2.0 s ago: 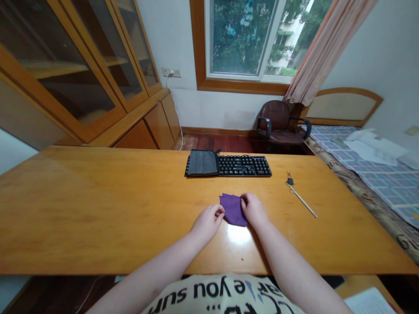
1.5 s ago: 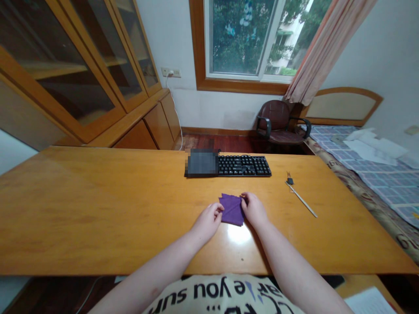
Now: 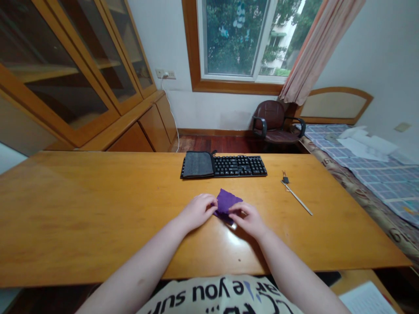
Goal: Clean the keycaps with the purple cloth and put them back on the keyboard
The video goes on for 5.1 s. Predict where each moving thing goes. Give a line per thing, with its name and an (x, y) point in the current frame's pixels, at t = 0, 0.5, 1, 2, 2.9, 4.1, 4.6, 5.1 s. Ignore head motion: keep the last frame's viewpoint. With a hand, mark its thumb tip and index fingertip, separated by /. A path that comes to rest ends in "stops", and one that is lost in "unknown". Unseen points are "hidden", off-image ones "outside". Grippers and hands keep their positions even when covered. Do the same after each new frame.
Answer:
purple cloth: (227, 203) (226, 210) (227, 216) (227, 218) (225, 218) (226, 214) (225, 215) (226, 219)
left hand: (216, 208)/(218, 208) (217, 238)/(225, 220) (218, 248)/(228, 231) (215, 242)/(224, 239) (218, 211)/(219, 206) (230, 239)/(235, 240) (211, 214)/(207, 208) (214, 212)/(220, 207)
right hand: (230, 215)/(229, 213) (224, 241)/(222, 240) (238, 250)/(236, 248) (239, 220)/(241, 217) (237, 206)/(235, 207) (242, 208)/(236, 205) (236, 205)/(234, 204) (235, 208)/(230, 204)

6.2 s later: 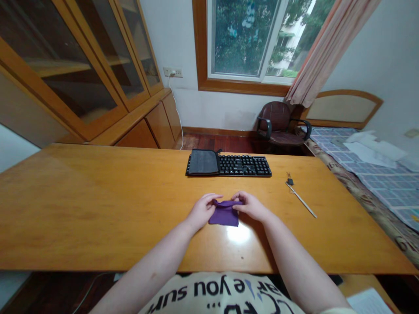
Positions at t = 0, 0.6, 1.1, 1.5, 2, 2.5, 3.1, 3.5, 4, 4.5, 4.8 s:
left hand: (213, 206)/(222, 198) (209, 217)/(217, 216) (215, 224)/(214, 224) (222, 228)/(224, 225) (230, 245)/(235, 225) (216, 223)/(217, 222) (216, 224)/(217, 222) (214, 222)/(218, 220) (213, 228)/(214, 229) (212, 221)/(215, 213) (214, 210)/(216, 207)
right hand: (234, 207)/(231, 201) (241, 216)/(232, 217) (234, 224)/(233, 224) (238, 219)/(232, 214) (238, 220)/(234, 220) (238, 222)/(234, 221) (240, 220)/(235, 220) (239, 222)/(236, 223) (237, 221)/(236, 219) (224, 245)/(222, 217) (234, 209)/(233, 206)

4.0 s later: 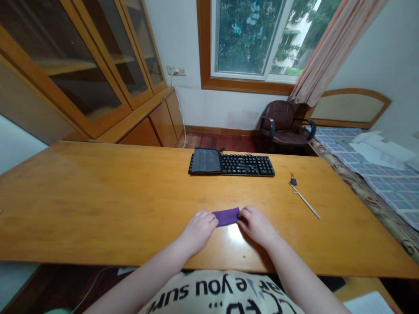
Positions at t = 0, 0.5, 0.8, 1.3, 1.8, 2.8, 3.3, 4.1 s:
purple cloth: (227, 217) (223, 217) (225, 216) (228, 218) (203, 168) (200, 159) stops
thin white brush: (306, 201) (306, 201) (306, 201) (306, 201) (306, 201) (306, 201) (297, 208) (213, 183)
left hand: (215, 227)/(216, 228) (215, 219)/(217, 211) (217, 209)/(219, 206) (222, 223)/(230, 222) (205, 172)/(205, 157) (205, 169)/(203, 159) (210, 202)/(214, 198) (214, 183)/(216, 179)
right hand: (239, 220)/(238, 218) (226, 243)/(225, 216) (236, 208)/(236, 205) (232, 206)/(233, 206) (244, 195)/(243, 198) (285, 194)/(285, 192) (300, 214)/(298, 215) (242, 211)/(240, 211)

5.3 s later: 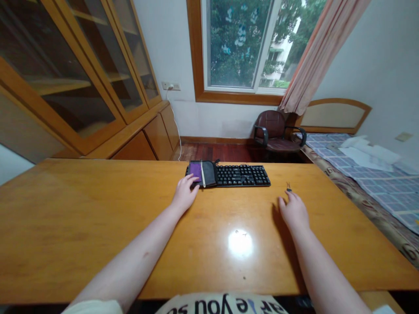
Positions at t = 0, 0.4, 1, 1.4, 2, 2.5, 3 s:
purple cloth: (195, 171) (195, 171) (195, 171) (195, 171) (207, 177) (253, 190) (270, 191)
thin white brush: (203, 175) (203, 175) (203, 175) (203, 175) (214, 179) (261, 191) (279, 192)
black keycap puller: (289, 190) (290, 194) (211, 171) (209, 173) (221, 177) (268, 189) (285, 191)
black keyboard: (227, 175) (227, 175) (227, 175) (227, 176) (240, 182) (288, 194) (304, 194)
gray mesh pouch: (204, 174) (204, 174) (204, 174) (204, 174) (213, 178) (260, 190) (277, 191)
left hand: (197, 185)/(198, 178) (175, 190)/(177, 187) (183, 191)/(179, 184) (182, 190)/(179, 184) stops
right hand: (280, 198)/(284, 193) (289, 199)/(288, 197) (212, 173)/(212, 172) (226, 167)/(226, 163) (240, 179)/(243, 171) (287, 191)/(287, 182) (303, 192)/(302, 183)

